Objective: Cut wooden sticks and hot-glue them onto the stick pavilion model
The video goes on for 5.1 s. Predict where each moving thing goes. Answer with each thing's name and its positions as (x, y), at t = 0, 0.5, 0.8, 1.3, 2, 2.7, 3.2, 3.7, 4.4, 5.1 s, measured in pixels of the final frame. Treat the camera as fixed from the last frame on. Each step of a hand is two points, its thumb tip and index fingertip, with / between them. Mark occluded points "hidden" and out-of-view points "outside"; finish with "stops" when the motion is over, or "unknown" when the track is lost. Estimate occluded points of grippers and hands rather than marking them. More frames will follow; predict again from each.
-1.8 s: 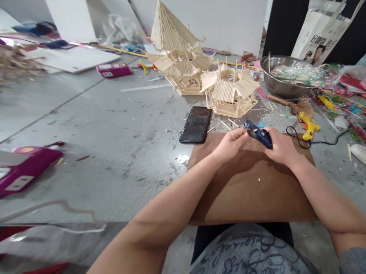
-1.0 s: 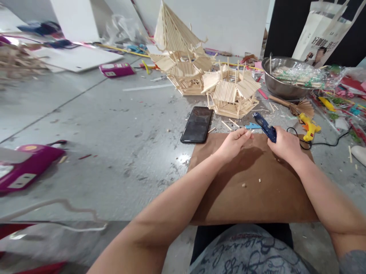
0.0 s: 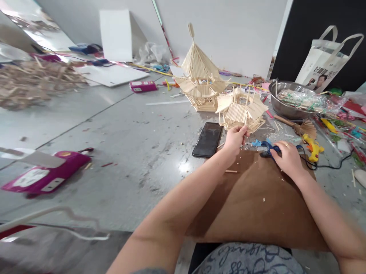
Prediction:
blue cutting pliers: (273, 151) (267, 154) (267, 154) (267, 154) (277, 156) (283, 138) (274, 137) (275, 140) (271, 140) (270, 141)
short wooden stick: (246, 122) (246, 119) (245, 120) (246, 119) (265, 144) (252, 128) (254, 130) (258, 135) stops
left hand: (248, 125)/(246, 132) (246, 122)/(245, 127) (247, 123)/(244, 128) (247, 123)/(246, 129) (263, 146)/(261, 151) (252, 132)/(254, 135) (255, 134)/(254, 142) (258, 138)/(257, 143) (257, 137)/(258, 141) (259, 139)/(259, 143)
right hand: (272, 150)/(272, 145) (254, 130)/(248, 121) (251, 128)/(245, 118) (252, 129)/(247, 119) (269, 150)/(275, 150) (281, 147)/(286, 147) (275, 147)/(275, 151) (268, 155)/(262, 144) (272, 153)/(272, 136) (272, 154)/(271, 137)

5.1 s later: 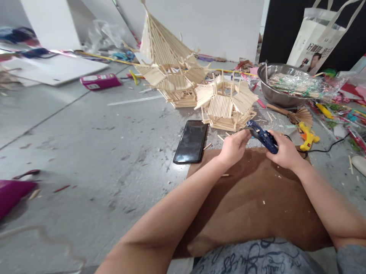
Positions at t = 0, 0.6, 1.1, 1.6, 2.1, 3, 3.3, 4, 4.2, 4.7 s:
short wooden stick: (250, 129) (250, 129) (252, 131) (252, 133) (249, 128) (233, 117) stops
left hand: (251, 136)/(251, 141) (250, 136)/(252, 139) (251, 138)/(253, 138) (251, 139)/(252, 138) (249, 131)/(253, 133) (234, 121)/(235, 125) (234, 119)/(234, 125) stops
right hand: (267, 151)/(265, 132) (268, 150)/(266, 133) (270, 150)/(267, 136) (267, 150)/(267, 143) (270, 142)/(274, 131) (262, 148)/(272, 133) stops

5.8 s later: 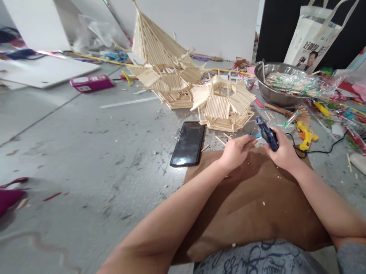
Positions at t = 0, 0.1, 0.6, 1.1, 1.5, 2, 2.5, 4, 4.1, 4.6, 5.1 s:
blue cutting pliers: (268, 135) (265, 137) (263, 138) (263, 139) (263, 139) (264, 139) (262, 139) stops
short wooden stick: (257, 139) (254, 137) (254, 136) (253, 135) (253, 135) (253, 136) (251, 135) (232, 115) stops
left hand: (254, 143)/(256, 145) (252, 140)/(254, 142) (248, 140)/(254, 139) (249, 141)/(254, 140) (250, 141)/(254, 140) (250, 141)/(250, 147) (250, 140)/(249, 147) (233, 117)/(231, 124) (234, 118)/(231, 124) (233, 117)/(231, 123) (230, 117)/(232, 123)
right hand: (265, 146)/(266, 132) (266, 146)/(266, 131) (266, 148)/(265, 134) (265, 148)/(264, 135) (264, 148)/(264, 136) (267, 149)/(265, 139) (266, 148)/(266, 140) (260, 147)/(266, 136) stops

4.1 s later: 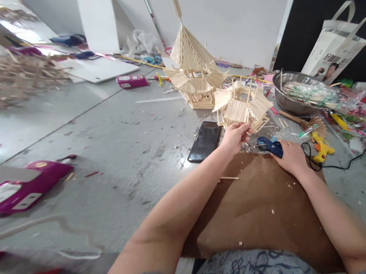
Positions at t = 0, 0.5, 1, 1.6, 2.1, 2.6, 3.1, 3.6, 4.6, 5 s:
yellow hot glue gun: (322, 148) (322, 148) (322, 148) (322, 148) (322, 148) (322, 148) (318, 147) (321, 144) (315, 117) (301, 128)
short wooden stick: (249, 119) (249, 119) (249, 118) (250, 117) (248, 118) (248, 117) (248, 121) (251, 122) (259, 126) (259, 126)
left hand: (251, 122)/(247, 128) (250, 121)/(248, 126) (247, 120)/(248, 126) (250, 122)/(247, 127) (252, 123)/(249, 126) (251, 119)/(248, 126) (250, 124)/(249, 130) (254, 127)/(253, 133) (260, 132)/(259, 138) (257, 133)/(257, 136)
right hand: (273, 153)/(278, 143) (272, 153)/(278, 143) (273, 153)/(278, 143) (272, 146)/(274, 133) (254, 122)/(246, 113) (255, 123)/(246, 113) (319, 139)/(319, 140) (317, 149)/(325, 147) (304, 126)/(302, 125) (295, 135)/(293, 138)

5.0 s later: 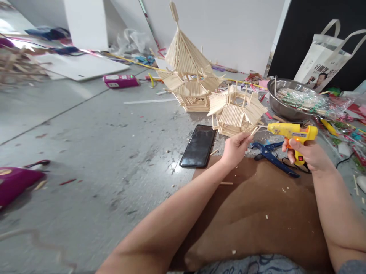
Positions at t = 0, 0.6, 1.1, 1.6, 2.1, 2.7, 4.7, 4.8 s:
yellow hot glue gun: (294, 134) (293, 135) (292, 135) (289, 136) (287, 130) (267, 123) (272, 121) (271, 121)
short wooden stick: (254, 131) (254, 131) (253, 131) (253, 130) (245, 125) (235, 123) (243, 122) (243, 122)
left hand: (252, 138)/(252, 141) (251, 138)/(252, 140) (251, 138)/(252, 141) (252, 137)/(252, 141) (245, 132)/(245, 139) (237, 127)/(239, 134) (246, 125)/(241, 133) (246, 125)/(241, 133)
right hand: (289, 141)/(286, 143) (286, 141)/(285, 146) (285, 142)/(285, 145) (281, 143)/(284, 149) (278, 136)/(280, 139) (261, 133)/(265, 136) (264, 128)/(269, 134) (263, 128)/(269, 135)

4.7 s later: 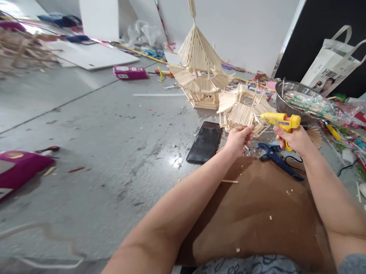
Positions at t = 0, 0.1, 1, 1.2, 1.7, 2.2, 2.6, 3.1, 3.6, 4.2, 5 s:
right hand: (273, 129)/(277, 135) (272, 129)/(276, 136) (270, 130)/(275, 137) (269, 130)/(274, 137) (266, 130)/(273, 138) (266, 129)/(274, 138) (268, 129)/(273, 135) (267, 129)/(274, 137) (268, 129)/(274, 136) (268, 129)/(275, 137) (273, 129)/(277, 135)

